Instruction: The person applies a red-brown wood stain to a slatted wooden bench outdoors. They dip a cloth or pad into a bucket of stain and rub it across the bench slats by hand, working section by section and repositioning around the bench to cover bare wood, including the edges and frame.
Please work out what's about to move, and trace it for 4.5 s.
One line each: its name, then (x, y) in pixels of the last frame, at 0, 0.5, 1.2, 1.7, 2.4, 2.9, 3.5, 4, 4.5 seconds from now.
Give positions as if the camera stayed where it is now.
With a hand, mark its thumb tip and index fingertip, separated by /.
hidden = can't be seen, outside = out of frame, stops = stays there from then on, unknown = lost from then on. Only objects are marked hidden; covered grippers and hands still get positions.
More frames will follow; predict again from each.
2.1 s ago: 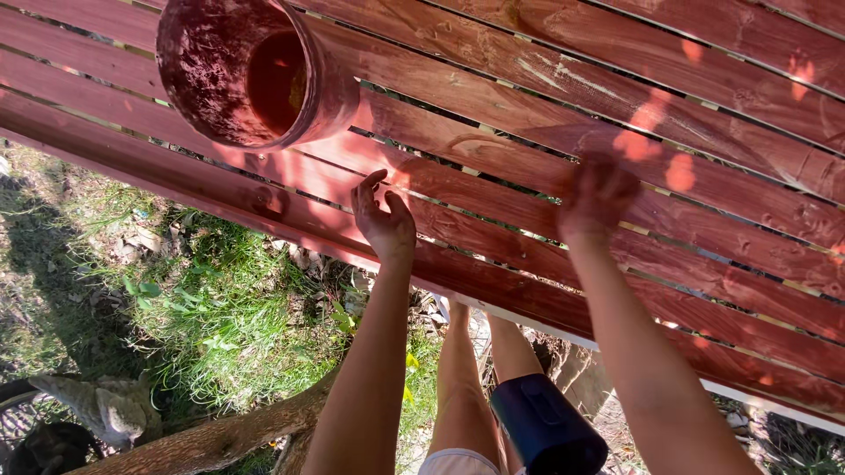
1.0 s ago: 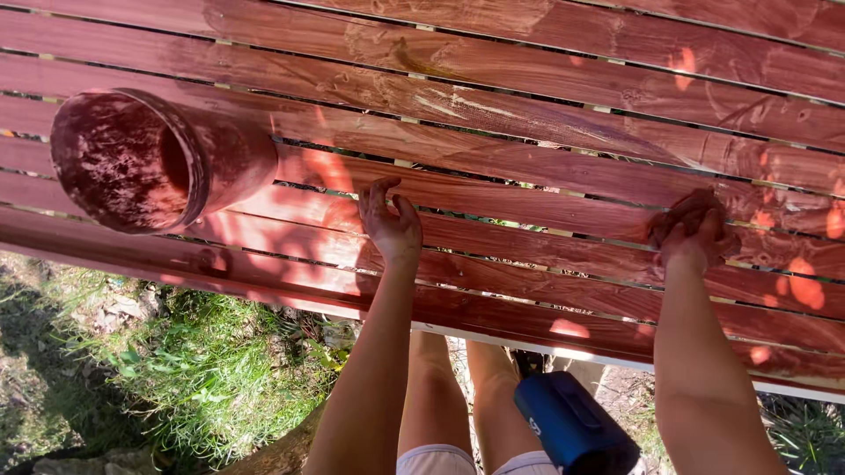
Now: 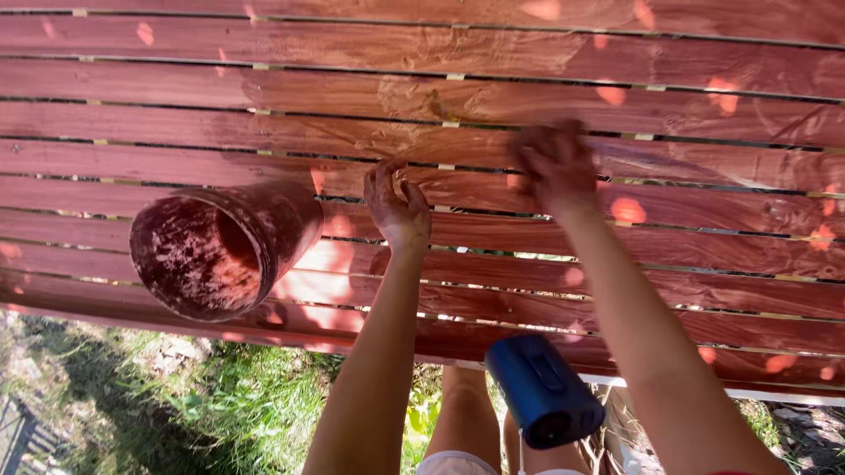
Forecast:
stain-soaked red-brown cloth: (544, 154) (536, 156) (728, 172) (585, 120) (696, 73) (378, 58) (711, 29) (363, 154) (545, 161)
left hand: (404, 184)/(403, 163) (394, 196)/(397, 177) (492, 153)/(503, 131) (464, 126)/(470, 96) (425, 127)/(418, 97) (357, 131)/(339, 103) (400, 128)/(389, 102) (339, 147)/(324, 129) (389, 178)/(383, 160)
right hand: (525, 179)/(522, 148) (512, 172)/(512, 132) (716, 176)/(723, 150) (550, 135)/(565, 89) (661, 95)/(681, 59) (398, 90)/(363, 69) (734, 7)/(745, 22) (342, 178)/(338, 141) (535, 197)/(540, 149)

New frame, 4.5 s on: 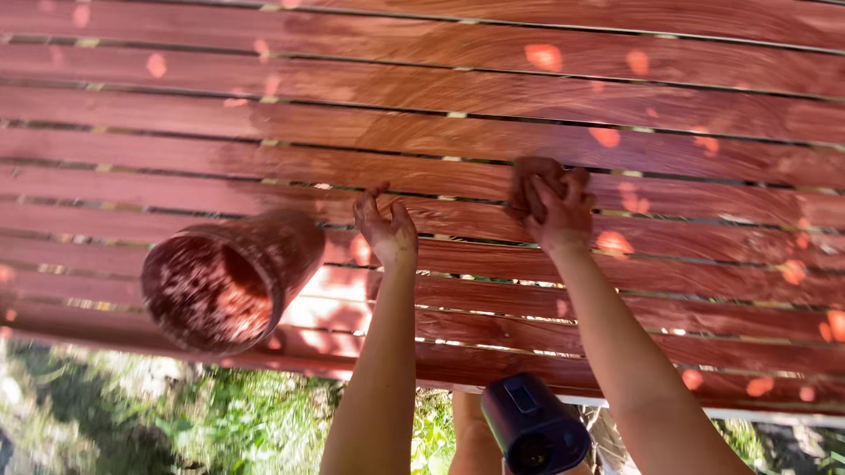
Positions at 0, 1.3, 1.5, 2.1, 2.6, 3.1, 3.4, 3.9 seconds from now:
stain-soaked red-brown cloth: (539, 187) (711, 311) (637, 282) (697, 260) (723, 232) (739, 237) (726, 244) (691, 324)
left hand: (391, 205)/(385, 188) (604, 308)/(618, 293) (607, 301)/(617, 280) (634, 256)/(653, 237) (611, 226)/(631, 204) (603, 220)/(619, 202) (606, 234)/(623, 218) (647, 299)/(668, 290)
right hand: (529, 221)/(534, 177) (694, 306)/(713, 297) (606, 298)/(623, 278) (675, 291)/(690, 261) (682, 229)/(716, 211) (714, 253)/(728, 227) (683, 264)/(714, 241) (665, 340)/(683, 315)

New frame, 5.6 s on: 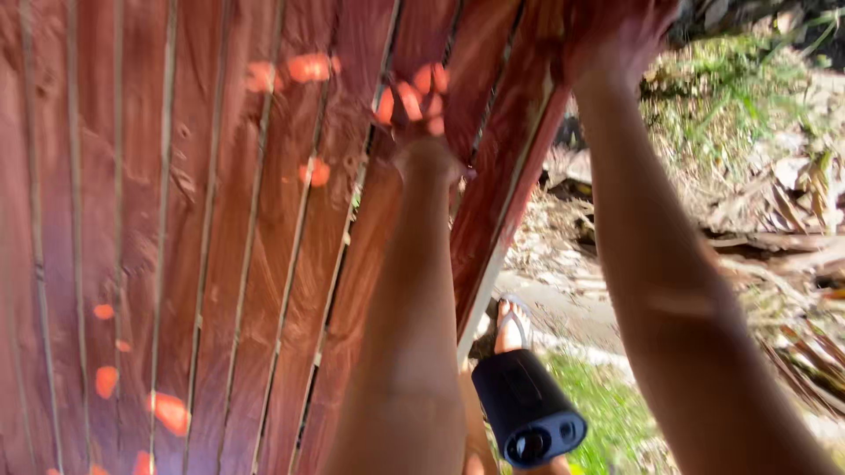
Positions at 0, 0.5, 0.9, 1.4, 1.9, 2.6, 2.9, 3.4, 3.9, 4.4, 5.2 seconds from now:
stain-soaked red-brown cloth: (614, 20) outside (545, 2) (550, 1) (475, 189) (528, 32) (531, 34) (530, 9) outside (496, 65) (410, 310)
left hand: (477, 167)/(443, 98) (470, 195)/(440, 125) (470, 201)/(437, 128) (457, 194)/(445, 128) (461, 188)/(441, 123) (458, 173)/(441, 112) (479, 138)/(458, 74) (583, 38)/outside (565, 36)/outside (515, 106)/(539, 70) (436, 333)/(439, 320)
right hand: (557, 26)/outside (536, 27)/outside (522, 21)/outside outside (472, 195)/(479, 161) (542, 40)/(566, 3) (541, 112)/(576, 85) (556, 114)/(575, 95) (554, 113)/(570, 96) (589, 96)/(595, 74) (585, 203)/(572, 194)

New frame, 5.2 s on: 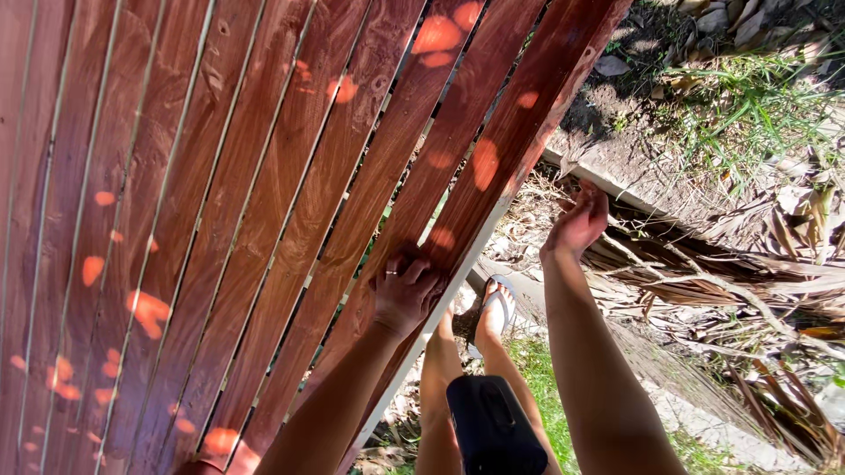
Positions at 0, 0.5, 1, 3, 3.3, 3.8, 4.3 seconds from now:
stain-soaked red-brown cloth: (407, 268) (481, 118) (543, 14) outside (564, 92) outside (604, 8)
left hand: (428, 292)/(433, 280) (512, 146)/(527, 127) (580, 27)/outside (490, 158)/(482, 76) (493, 160)/(482, 91) (486, 158)/(480, 69) (484, 159)/(483, 88)
right hand: (596, 185)/(585, 176) (610, 135)/(608, 117) (608, 169)/(606, 159) (622, 19)/outside (543, 108)/(556, 71) (575, 49)/outside (564, 74)/(577, 8)

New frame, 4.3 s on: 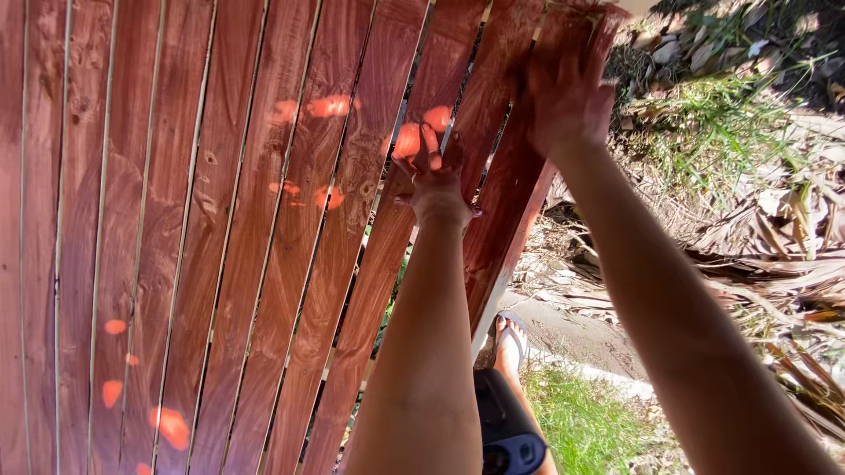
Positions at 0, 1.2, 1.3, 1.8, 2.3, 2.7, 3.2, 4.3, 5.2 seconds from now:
stain-soaked red-brown cloth: (561, 66) (581, 101) (561, 131) (482, 288) (447, 326) (478, 196) (460, 193) (491, 124) (398, 428)
left hand: (472, 215)/(460, 149) (476, 216)/(453, 161) (476, 214)/(453, 157) (434, 263)/(390, 224) (406, 372)/(362, 365) (451, 349)/(414, 333) (496, 302)/(445, 284) (473, 243)/(425, 253) outside
right hand: (535, 131)/(537, 71) (554, 94)/(609, 48) (571, 109)/(580, 78) (471, 290)/(480, 264) (440, 346)/(437, 307) (458, 209)/(468, 169) (437, 203)/(438, 157) (465, 144)/(464, 79) (392, 443)/(356, 421)

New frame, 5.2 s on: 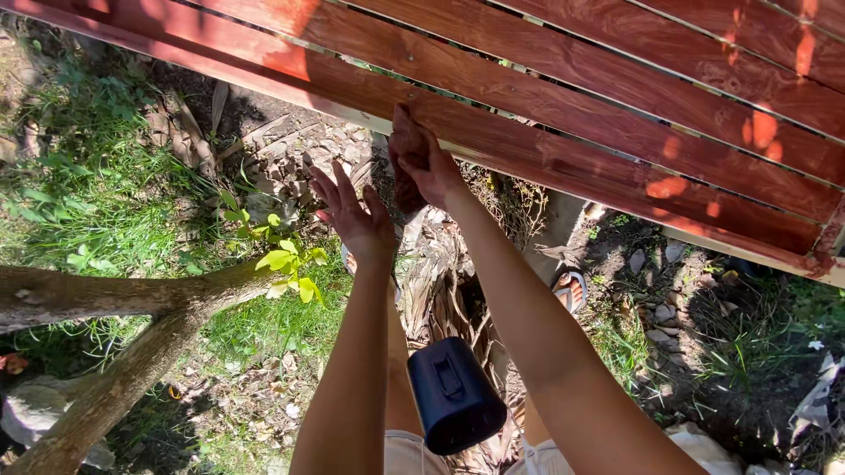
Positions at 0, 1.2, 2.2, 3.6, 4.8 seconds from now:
stain-soaked red-brown cloth: (408, 158) (616, 69) outside outside outside
left hand: (367, 181)/(332, 152) (600, 2)/outside (737, 94)/outside outside outside
right hand: (394, 152)/(411, 107) (670, 72)/(681, 23) outside outside unknown

